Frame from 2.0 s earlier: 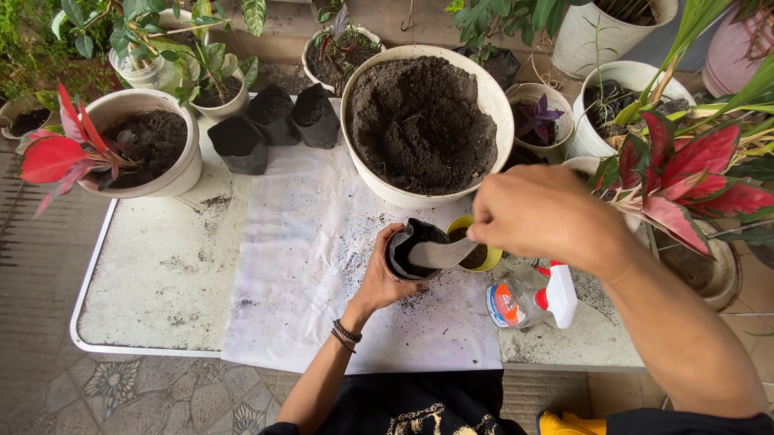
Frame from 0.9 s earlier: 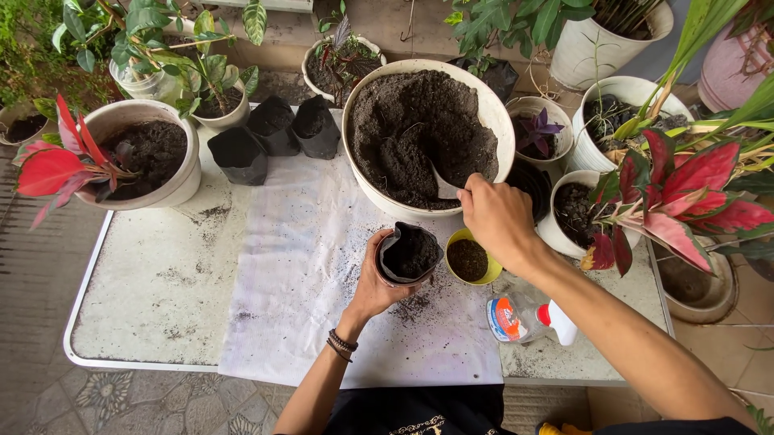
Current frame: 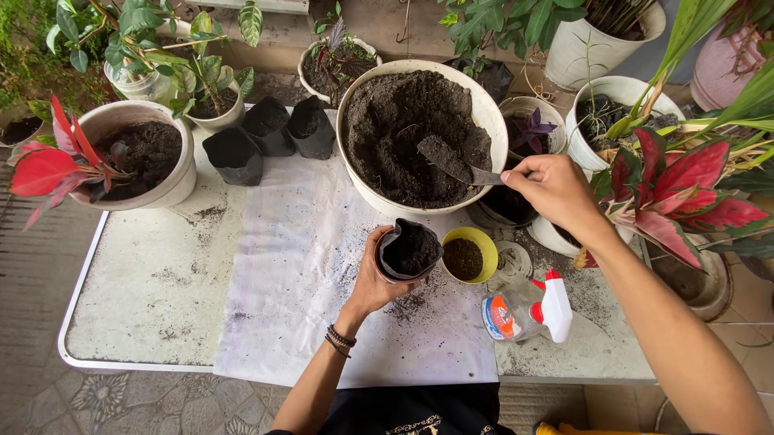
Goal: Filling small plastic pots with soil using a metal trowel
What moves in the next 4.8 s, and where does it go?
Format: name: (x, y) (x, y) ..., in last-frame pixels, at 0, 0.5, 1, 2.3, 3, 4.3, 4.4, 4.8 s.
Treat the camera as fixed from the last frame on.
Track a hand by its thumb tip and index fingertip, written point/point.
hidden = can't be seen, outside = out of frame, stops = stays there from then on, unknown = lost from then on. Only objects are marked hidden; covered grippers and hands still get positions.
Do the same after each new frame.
metal trowel: (472, 174) (481, 239) (453, 266) (419, 269) (415, 264) (418, 262) (416, 269) (415, 274)
black plastic planting bag: (409, 249) (405, 247) (413, 259) (403, 269) stops
small terracotta-colored plastic pot: (404, 273) (400, 269) (406, 282) (401, 293) stops
left hand: (422, 288)/(394, 228) (418, 279)/(391, 223) (419, 294)/(393, 232) (409, 315)/(386, 246) (380, 264)/(375, 267) (389, 291)/(396, 285) (386, 295)/(392, 288) (390, 289)/(388, 287)
right hand: (507, 178)/(505, 185) (514, 235)/(515, 245) (481, 244)/(493, 261) (435, 250)/(437, 244) (437, 252)/(439, 247) (453, 250)/(464, 258) (452, 259)/(460, 270) (442, 269)/(451, 277)

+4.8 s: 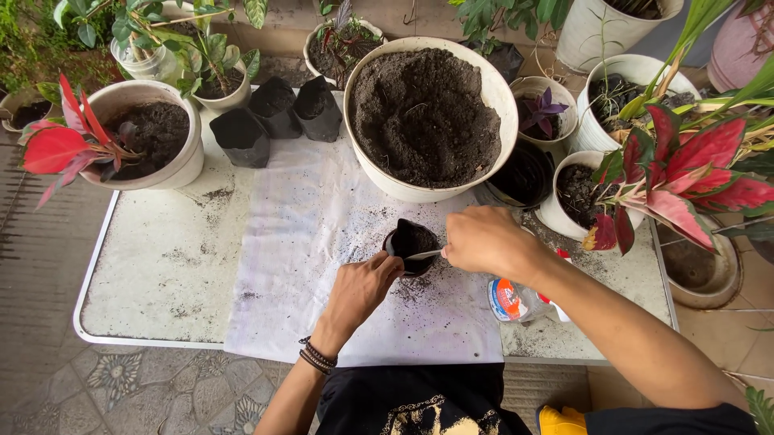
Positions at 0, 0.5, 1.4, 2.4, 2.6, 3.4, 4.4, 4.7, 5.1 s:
metal trowel: (424, 254) (433, 244) (434, 248) (477, 225) (507, 167) (483, 155) stops
black plastic planting bag: (412, 247) (413, 248) (412, 248) (415, 247) (415, 247) (415, 243) (421, 230) stops
small terracotta-colored plastic pot: (412, 272) (412, 272) (412, 272) (412, 272) (412, 272) (414, 266) (440, 247) stops
left hand: (399, 269)/(396, 268) (399, 273)/(399, 273) (393, 270)/(394, 268) (401, 231)/(393, 229) (398, 232)/(389, 224) (420, 278)/(401, 230) (399, 232)/(398, 241) (394, 228)/(389, 237) (396, 226)/(393, 235)
right hand: (451, 248)/(460, 257) (468, 240)/(478, 252) (469, 246)/(482, 263) (519, 229)/(536, 251) (552, 181)/(557, 192) (482, 260)/(486, 236) (443, 230)/(444, 236) (448, 229)/(445, 238) (452, 226)/(451, 236)

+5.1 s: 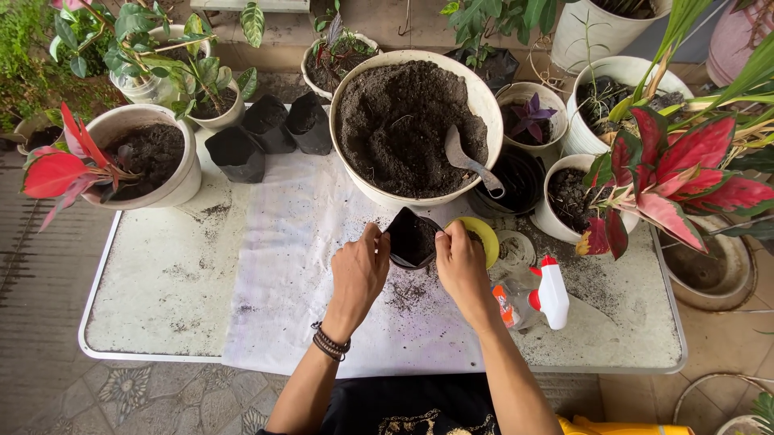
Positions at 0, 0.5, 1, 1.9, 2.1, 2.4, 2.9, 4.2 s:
black plastic planting bag: (411, 237) (401, 289) (400, 293) (402, 291) (402, 292) (401, 290) (404, 290) (397, 301)
left hand: (385, 237)/(383, 246) (374, 289)/(365, 300) (371, 295)/(364, 302) (384, 286)/(374, 287) (380, 288)/(376, 295) (374, 290)/(370, 294) (385, 271)/(380, 276) (400, 331)/(384, 278)
right hand: (441, 235)/(441, 245) (432, 285)/(436, 298) (432, 293)/(432, 304) (424, 281)/(427, 285) (423, 290)/(424, 297) (420, 285)/(426, 300) (424, 286)/(425, 293) (405, 322)/(417, 268)

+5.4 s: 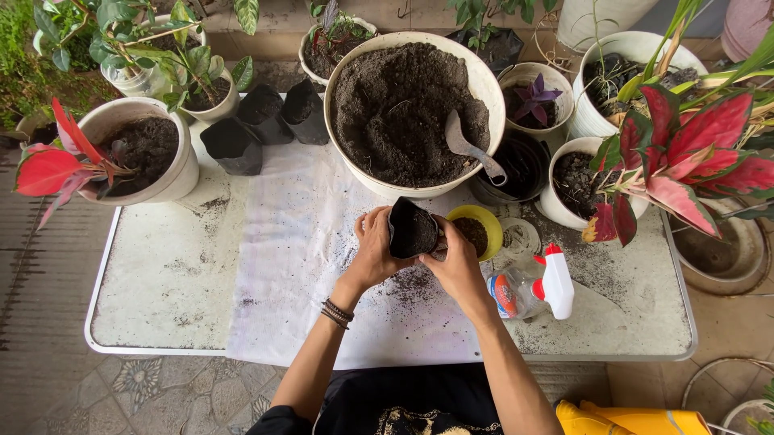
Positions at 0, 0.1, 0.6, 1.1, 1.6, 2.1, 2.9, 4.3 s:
black plastic planting bag: (411, 230) (412, 230) (416, 241) (412, 245) (413, 241) (400, 238) (353, 267) (404, 242)
small terracotta-colored plastic pot: (437, 247) (438, 247) (437, 249) (437, 250) (436, 252) (430, 247) (414, 246) (471, 228)
left hand: (422, 266)/(401, 214) (421, 267)/(400, 215) (419, 280)/(405, 210) (417, 283)/(406, 217) (422, 277)/(404, 225) (412, 271)/(387, 215) (384, 288)/(345, 245) (400, 273)/(392, 228)
right hand: (423, 258)/(434, 213) (424, 258)/(436, 216) (420, 269)/(435, 227) (422, 271)/(434, 224) (416, 259)/(426, 218) (411, 264)/(418, 218) (422, 274)/(416, 270) (419, 267)/(414, 265)

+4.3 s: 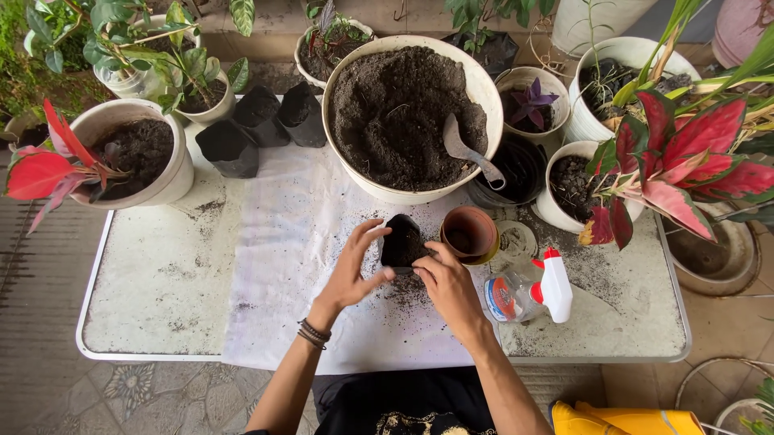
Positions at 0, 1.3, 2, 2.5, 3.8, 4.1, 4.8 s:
metal trowel: (467, 152) (467, 152) (467, 152) (467, 152) (446, 149) stops
left hand: (400, 276)/(391, 231) (379, 236)/(375, 233) (381, 249)/(369, 223) (427, 273)/(377, 220) (413, 286)/(401, 215) (413, 279)/(402, 224) (411, 275)/(405, 221)
right hand: (417, 269)/(412, 268) (426, 243)/(429, 239) (430, 246)/(437, 237) (426, 242)/(428, 232) (469, 160)/(471, 171) (471, 155)/(475, 171) (480, 152)/(482, 167)

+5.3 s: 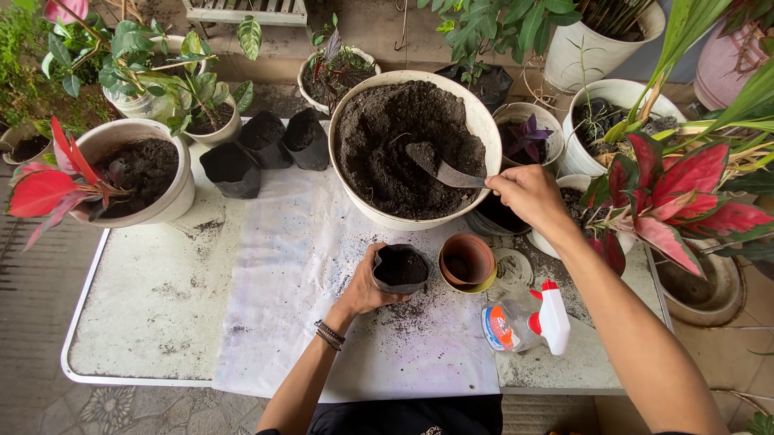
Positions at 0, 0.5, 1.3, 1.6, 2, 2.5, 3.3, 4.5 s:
metal trowel: (453, 176) (465, 172) (479, 189) (477, 236) (459, 254) (460, 250) (481, 238) (431, 185)
black plastic planting bag: (400, 268) (401, 265) (409, 250) (409, 252) (407, 257) (413, 266) (402, 264) (392, 261)
left hand: (407, 300)/(392, 251) (415, 301)/(394, 243) (421, 286)/(397, 231) (422, 287)/(396, 231) (421, 290)/(394, 234) (427, 301)/(403, 246) (417, 296)/(389, 247) (411, 294)/(382, 245)
right hand: (490, 183)/(495, 198) (507, 176)/(514, 192) (527, 182)/(553, 203) (519, 225)/(550, 242) (498, 238)/(527, 253) (491, 222)/(532, 234) (537, 211)/(562, 231) (472, 187)/(477, 198)

